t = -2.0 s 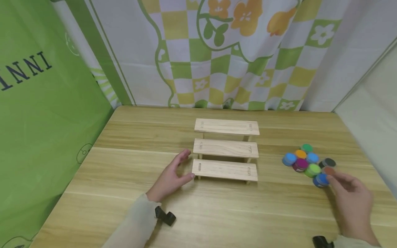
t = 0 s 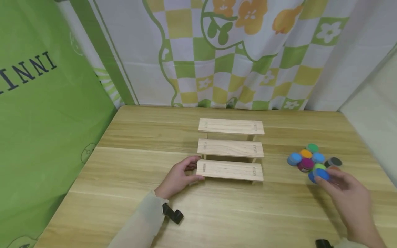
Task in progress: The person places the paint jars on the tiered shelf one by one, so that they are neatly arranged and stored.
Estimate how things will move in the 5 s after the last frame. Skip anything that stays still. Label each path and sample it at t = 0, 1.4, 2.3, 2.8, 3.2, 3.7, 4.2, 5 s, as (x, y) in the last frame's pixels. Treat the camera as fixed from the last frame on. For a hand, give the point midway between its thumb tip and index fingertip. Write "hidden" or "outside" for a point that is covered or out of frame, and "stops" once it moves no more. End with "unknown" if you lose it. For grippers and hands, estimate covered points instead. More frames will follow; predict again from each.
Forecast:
dark blue paint jar: (319, 176) (273, 148) (241, 130) (230, 126) (220, 123) (209, 121) stops
right hand: (319, 174) (274, 147) (243, 130) (230, 125) (221, 121) (211, 119) (208, 119) (213, 119)

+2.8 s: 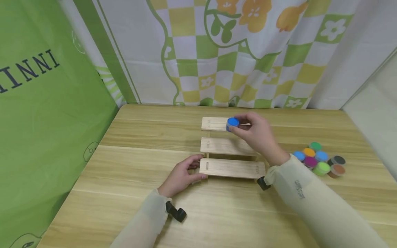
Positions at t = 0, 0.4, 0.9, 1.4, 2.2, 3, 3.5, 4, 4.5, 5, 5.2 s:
dark blue paint jar: (233, 125) (223, 122) (212, 119) stops
right hand: (233, 123) (224, 120) (214, 117) (211, 117) (216, 117) (231, 123) (240, 127) (250, 132) (266, 140) (281, 148) (286, 151)

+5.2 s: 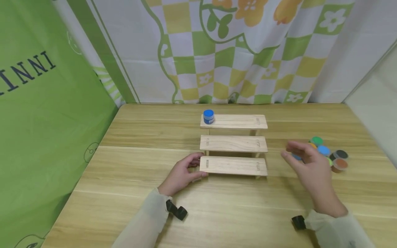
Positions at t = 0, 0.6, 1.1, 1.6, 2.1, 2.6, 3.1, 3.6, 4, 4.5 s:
reddish-brown paint jar: (339, 165) (339, 165) (339, 165) (339, 165) (339, 165) (342, 165) (348, 163) (345, 160) (330, 155) (297, 142)
right hand: (286, 147) (310, 152) (333, 153) (343, 157) (342, 162) (343, 162) (349, 158) (344, 155) (325, 152) (299, 140)

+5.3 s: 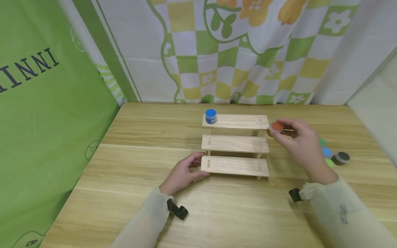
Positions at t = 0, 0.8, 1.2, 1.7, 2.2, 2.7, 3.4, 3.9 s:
reddish-brown paint jar: (275, 128) (256, 122) (249, 119) (241, 117) stops
right hand: (275, 127) (257, 121) (248, 118) (240, 116) (238, 115) (239, 115) (251, 118) (262, 123)

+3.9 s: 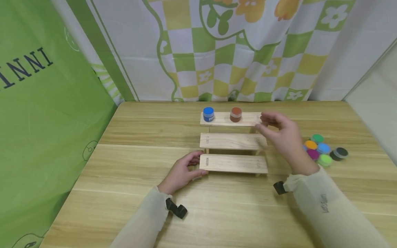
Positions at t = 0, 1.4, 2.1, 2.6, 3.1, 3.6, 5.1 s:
lime green paint jar: (324, 161) (324, 161) (324, 161) (324, 161) (324, 160) (324, 161) (314, 151)
right hand: (260, 120) (306, 144) (323, 150) (328, 152) (326, 157) (324, 158) (316, 148)

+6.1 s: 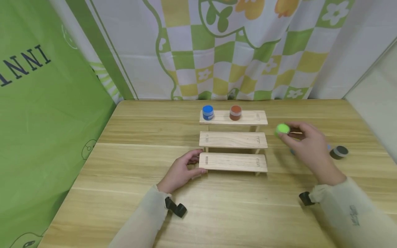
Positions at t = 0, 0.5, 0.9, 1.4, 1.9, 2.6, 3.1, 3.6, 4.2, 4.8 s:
lime green paint jar: (282, 131) (273, 122) (266, 118) (262, 115) stops
right hand: (282, 129) (274, 122) (267, 117) (262, 114) (261, 112) (264, 112) (276, 118) (291, 124) (315, 128) (332, 132)

